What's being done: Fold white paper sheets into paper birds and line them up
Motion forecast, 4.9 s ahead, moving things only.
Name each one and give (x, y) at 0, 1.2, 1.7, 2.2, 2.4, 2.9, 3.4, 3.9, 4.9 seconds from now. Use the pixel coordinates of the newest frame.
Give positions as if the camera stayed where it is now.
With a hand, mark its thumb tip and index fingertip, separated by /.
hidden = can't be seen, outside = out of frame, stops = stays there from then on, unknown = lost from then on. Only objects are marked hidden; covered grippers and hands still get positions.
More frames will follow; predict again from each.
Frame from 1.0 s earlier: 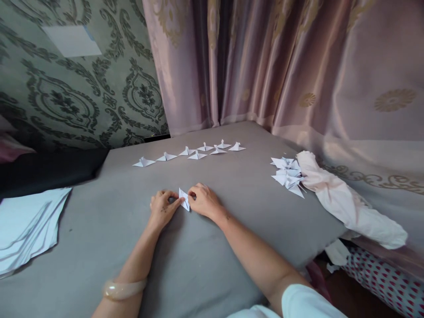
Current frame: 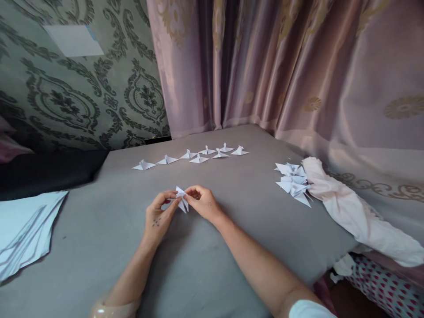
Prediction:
white folded paper bird: (182, 199) (179, 198) (178, 198) (178, 199) (178, 198) (177, 199) (178, 198) (177, 198) (171, 192)
left hand: (180, 199)/(177, 198) (177, 195)/(174, 196) (176, 194)/(173, 197) (175, 195)/(172, 196) (175, 195)/(172, 196) (175, 195)/(171, 197) (176, 195)/(171, 196) (175, 194)/(171, 196) (168, 191)/(166, 191)
right hand: (183, 195)/(185, 194) (221, 156)/(221, 155) (221, 157)/(220, 158) (220, 157)/(220, 159) (221, 157)/(220, 159) (220, 157)/(219, 159) (221, 158)/(220, 159) (222, 159)/(221, 159) (188, 182)/(186, 180)

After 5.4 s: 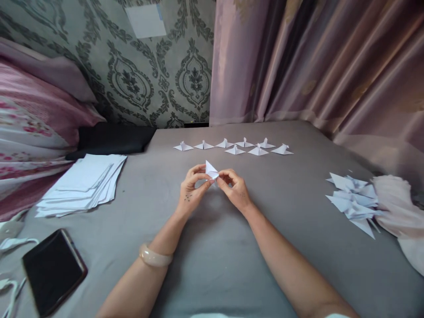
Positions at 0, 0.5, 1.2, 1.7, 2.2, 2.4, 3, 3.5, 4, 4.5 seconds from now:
white folded paper bird: (211, 171) (214, 177) (213, 182) (211, 181) (214, 182) (215, 184) (210, 180) stops
left hand: (212, 182)/(211, 180) (211, 180)/(205, 169) (214, 183)/(212, 182) (213, 181)/(208, 181) (216, 183)/(213, 180) (217, 184)/(214, 185) (211, 180)/(209, 183) (211, 180)/(210, 181) (210, 179)/(208, 177) (214, 183)/(212, 181)
right hand: (216, 179)/(217, 177) (219, 178)/(218, 179) (215, 181)/(215, 182) (214, 185)/(212, 180) (215, 182)/(215, 180) (216, 183)/(216, 180) (212, 184)/(214, 186) (209, 189)/(215, 187) (213, 191)/(215, 188) (215, 182)/(215, 182)

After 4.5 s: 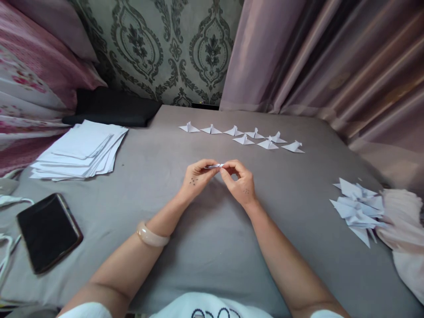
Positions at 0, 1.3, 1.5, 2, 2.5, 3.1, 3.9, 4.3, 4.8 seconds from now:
white folded paper bird: (217, 166) (219, 174) (221, 173) (217, 176) stops
left hand: (221, 170)/(219, 168) (225, 171)/(222, 172) (224, 172)/(223, 172) (216, 171)/(216, 169) (209, 181)/(217, 178) (208, 181)/(216, 178) (213, 175)/(213, 177) stops
right hand: (223, 170)/(222, 170) (222, 168)/(221, 171) (225, 166)/(223, 167) (220, 174)/(224, 173) (225, 180)/(220, 179) (221, 184)/(220, 181) (223, 177)/(223, 181) stops

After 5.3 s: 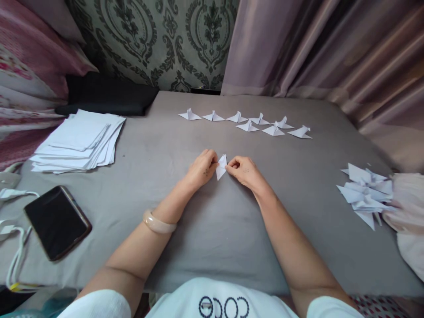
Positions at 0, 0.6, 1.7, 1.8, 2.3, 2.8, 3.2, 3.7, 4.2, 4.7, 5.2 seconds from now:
left hand: (215, 164)/(217, 164) (218, 178)/(221, 174) (225, 173)/(222, 169) (224, 173)/(222, 169) (226, 171)/(222, 169) (221, 157)/(220, 159) (225, 161)/(223, 171) (218, 170)/(217, 170) (216, 177)/(223, 173) (218, 172)/(221, 173) (220, 170)/(220, 172)
right hand: (227, 168)/(229, 169) (228, 175)/(222, 169) (236, 171)/(228, 163) (235, 171)/(228, 164) (235, 167)/(229, 161) (234, 162)/(234, 157) (229, 164)/(232, 161) (231, 170)/(228, 167) (229, 180)/(227, 177) (232, 172)/(230, 177) (231, 171)/(230, 176)

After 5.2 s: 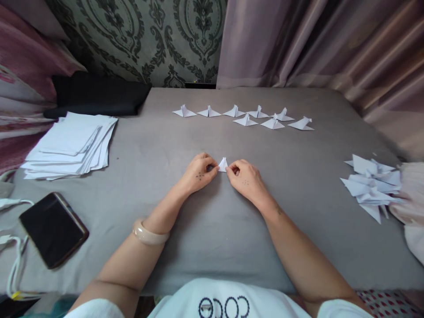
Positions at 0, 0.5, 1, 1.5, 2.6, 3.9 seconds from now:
left hand: (218, 168)/(218, 170) (218, 169)/(217, 171) (217, 169)/(216, 169) (216, 173)/(222, 174) (201, 167)/(211, 167) (217, 167)/(219, 167)
right hand: (229, 169)/(229, 173) (228, 168)/(229, 173) (228, 169)/(230, 173) (230, 168)/(232, 171) (227, 172)/(228, 170) (224, 169)/(221, 169)

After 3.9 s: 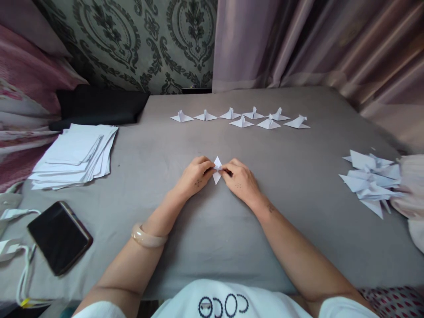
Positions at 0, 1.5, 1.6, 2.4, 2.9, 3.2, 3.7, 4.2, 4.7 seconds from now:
left hand: (214, 169)/(217, 169) (213, 172)/(213, 159) (215, 171)/(216, 160) (220, 168)/(220, 169) stops

